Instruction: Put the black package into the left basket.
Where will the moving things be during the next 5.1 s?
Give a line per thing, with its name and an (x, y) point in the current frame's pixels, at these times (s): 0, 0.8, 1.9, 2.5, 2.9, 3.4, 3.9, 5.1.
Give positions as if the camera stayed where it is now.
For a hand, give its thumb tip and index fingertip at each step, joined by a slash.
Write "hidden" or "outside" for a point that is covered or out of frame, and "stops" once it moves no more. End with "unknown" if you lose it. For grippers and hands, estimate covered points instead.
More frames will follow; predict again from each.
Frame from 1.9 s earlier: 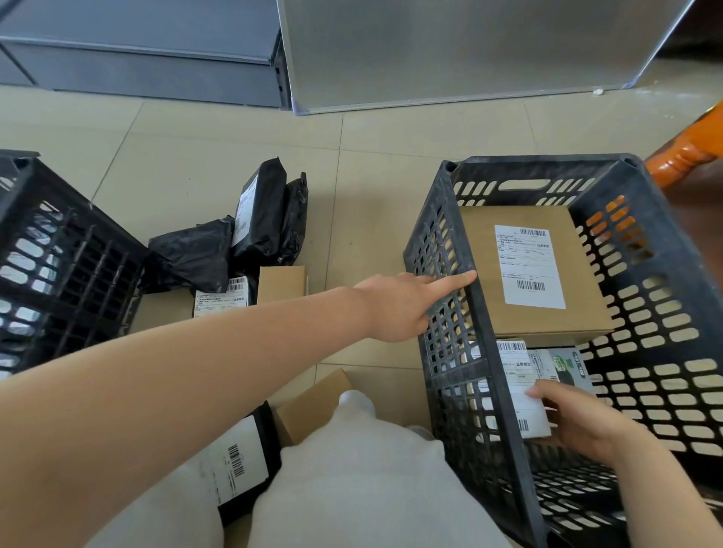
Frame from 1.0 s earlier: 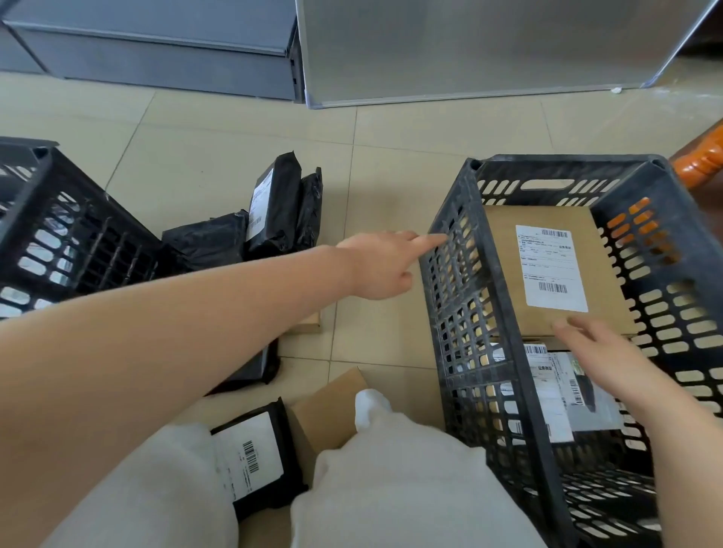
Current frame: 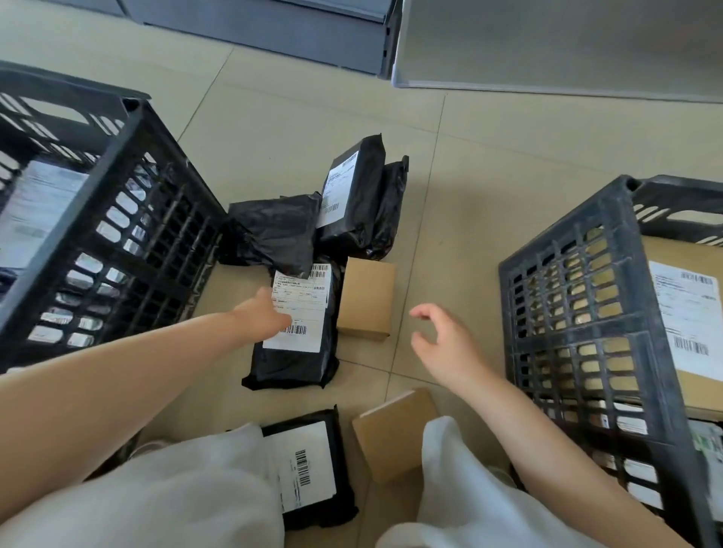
black package with white label: (297, 322) (342, 338) (313, 336) (258, 231) (44, 177) outside outside outside
left hand: (285, 322)/(275, 299) (318, 330)/(304, 331) (311, 325)/(291, 318) (226, 237)/(215, 202) outside outside outside (2, 347)/outside
right hand: (414, 330)/(408, 308) (380, 359)/(385, 334) (358, 359)/(348, 358) (340, 278)/(331, 277) (200, 277)/(195, 253) (35, 276)/outside outside/(25, 257) outside/(32, 262)

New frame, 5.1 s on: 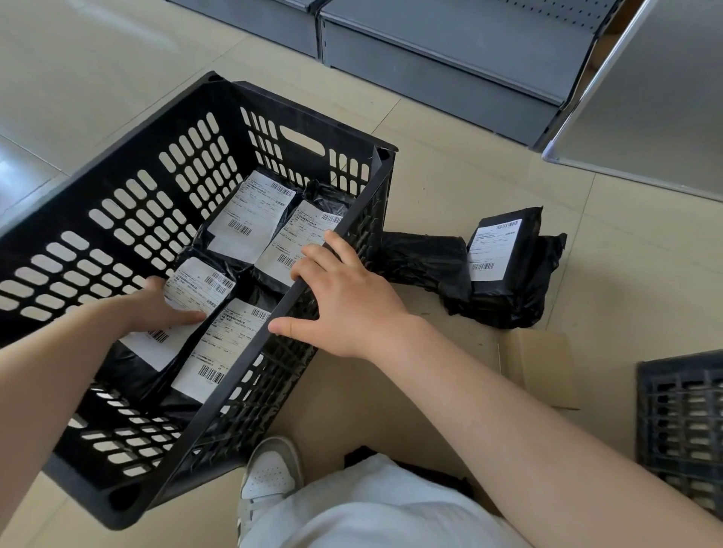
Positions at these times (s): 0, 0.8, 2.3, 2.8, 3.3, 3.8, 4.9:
black package with white label: (172, 322) (176, 325) (172, 302) stops
black package with white label: (503, 253) (503, 253) (503, 253) (507, 257) (505, 286) (487, 376) (501, 340)
plain black package: (424, 262) (424, 262) (424, 262) (431, 261) (419, 285) (396, 364) (404, 374)
left hand: (204, 319)/(160, 286) (207, 321)/(166, 288) (437, 275)/(440, 248) (428, 306)/(429, 266) (418, 349)/(423, 320) (410, 414)/(403, 408) (477, 360)/(458, 338)
right hand: (270, 316)/(294, 269) (269, 318)/(293, 269) (533, 273)/(542, 257) (506, 287)/(525, 295) (504, 333)/(512, 341) (516, 434)/(520, 436) (522, 397)/(548, 407)

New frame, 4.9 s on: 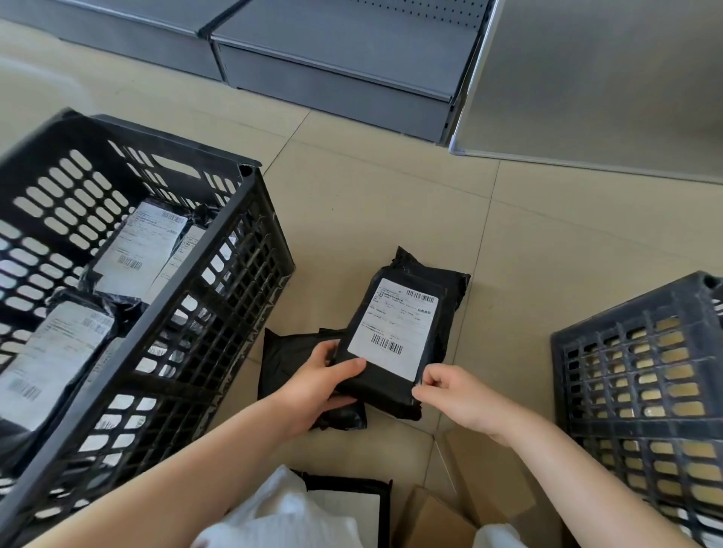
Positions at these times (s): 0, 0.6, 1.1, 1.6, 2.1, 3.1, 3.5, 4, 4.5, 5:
black package with white label: (391, 337) (315, 245) (174, 184) (115, 242) (164, 253) (173, 256) stops
left hand: (365, 361)/(352, 342) (240, 254)/(248, 245) (68, 217)/(82, 218) (24, 274)/(41, 266) (104, 268)/(117, 263) (160, 287)/(117, 266) (148, 184)/(141, 169) (304, 258)/(303, 232) (348, 335)/(342, 311) (378, 352)/(375, 321)
right hand: (412, 390)/(434, 396) (365, 280)/(361, 298) (238, 290)/(214, 255) (222, 307)/(168, 266) (227, 311)/(167, 268) (211, 309)/(165, 264) (233, 247)/(225, 212) (414, 280)/(405, 270) (459, 335)/(456, 334) (441, 347)/(449, 339)

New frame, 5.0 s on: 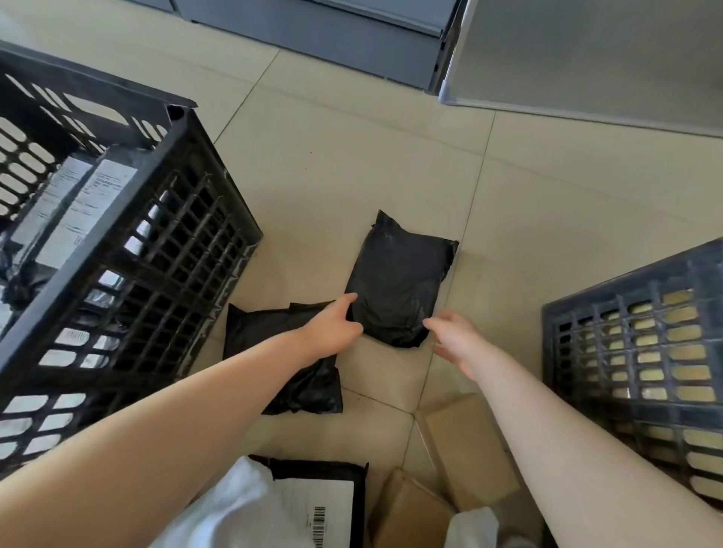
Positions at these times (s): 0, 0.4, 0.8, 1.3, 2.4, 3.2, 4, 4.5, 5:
black package with white label: (399, 280) (396, 290) (405, 303) (396, 287) (411, 293) (269, 201) outside outside (36, 207)
left hand: (353, 330)/(352, 296) (347, 343)/(361, 308) (346, 357)/(366, 317) (371, 328)/(379, 278) (371, 289)/(358, 260) (223, 222)/(217, 207) outside outside outside
right hand: (424, 323)/(434, 314) (408, 318)/(411, 328) (418, 332)/(416, 329) (403, 302)/(394, 298) (418, 297)/(419, 295) (329, 203)/(323, 225) (86, 220)/(116, 177) (107, 240)/(117, 194) (124, 242)/(118, 198)

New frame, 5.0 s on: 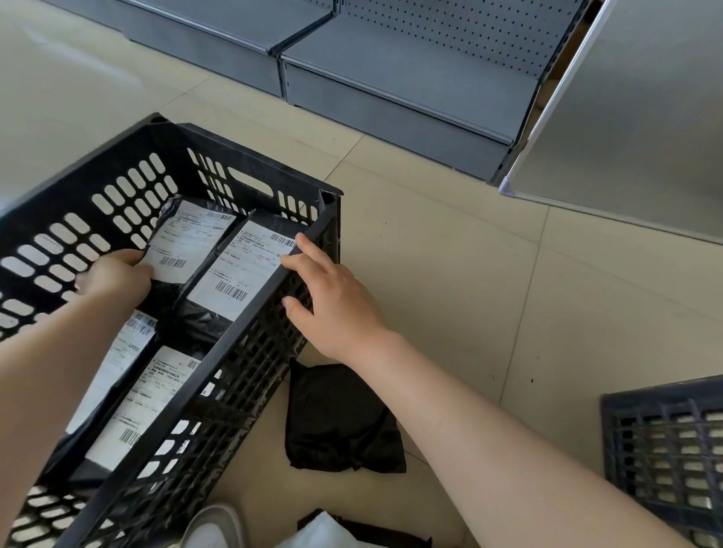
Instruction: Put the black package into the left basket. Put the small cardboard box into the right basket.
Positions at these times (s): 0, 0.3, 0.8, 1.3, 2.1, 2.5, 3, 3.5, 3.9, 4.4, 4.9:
small cardboard box: (540, 544) (540, 544) (540, 544) (540, 544) (540, 544) (540, 544) (528, 522) (476, 433) (478, 428) (468, 417) (528, 416)
left hand: (148, 266)/(140, 252) (199, 258)/(204, 245) (208, 261)/(212, 254) (222, 234)/(223, 225) (393, 325)/(400, 294) (405, 400)/(402, 380) (421, 423)/(418, 417) (432, 418)/(436, 429) (462, 451)/(451, 436) (468, 440)/(432, 411) (490, 420)/(461, 400)
right hand: (286, 297)/(283, 260) (289, 298)/(282, 262) (293, 299)/(282, 262) (309, 293)/(292, 245) (488, 432)/(494, 389) (494, 498)/(529, 452) (491, 485)/(529, 435) (515, 417)/(503, 405) (504, 421)/(494, 417) (493, 420)/(482, 423) (538, 432)/(525, 417)

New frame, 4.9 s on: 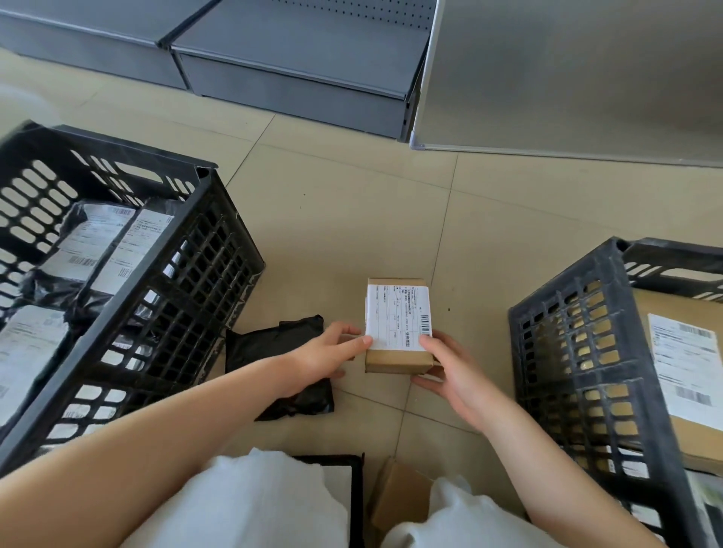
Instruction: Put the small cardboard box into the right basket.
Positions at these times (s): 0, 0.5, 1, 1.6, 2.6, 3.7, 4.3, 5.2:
small cardboard box: (399, 324) (564, 296) outside outside outside outside outside hidden
brown cardboard box: (401, 495) (401, 495) (401, 495) (401, 495) (401, 495) (401, 495) (401, 495) (396, 459)
left hand: (374, 337)/(362, 329) (502, 311)/(481, 269) (661, 425)/(690, 365) (628, 436)/(676, 409) (617, 431)/(674, 407) (436, 319)/(459, 285) (311, 400)/(319, 369) (302, 405)/(301, 355)
right hand: (418, 339)/(413, 331) (563, 298)/(547, 287) outside outside outside (698, 373)/(710, 342) (431, 384)/(433, 365) (387, 453)/(387, 422)

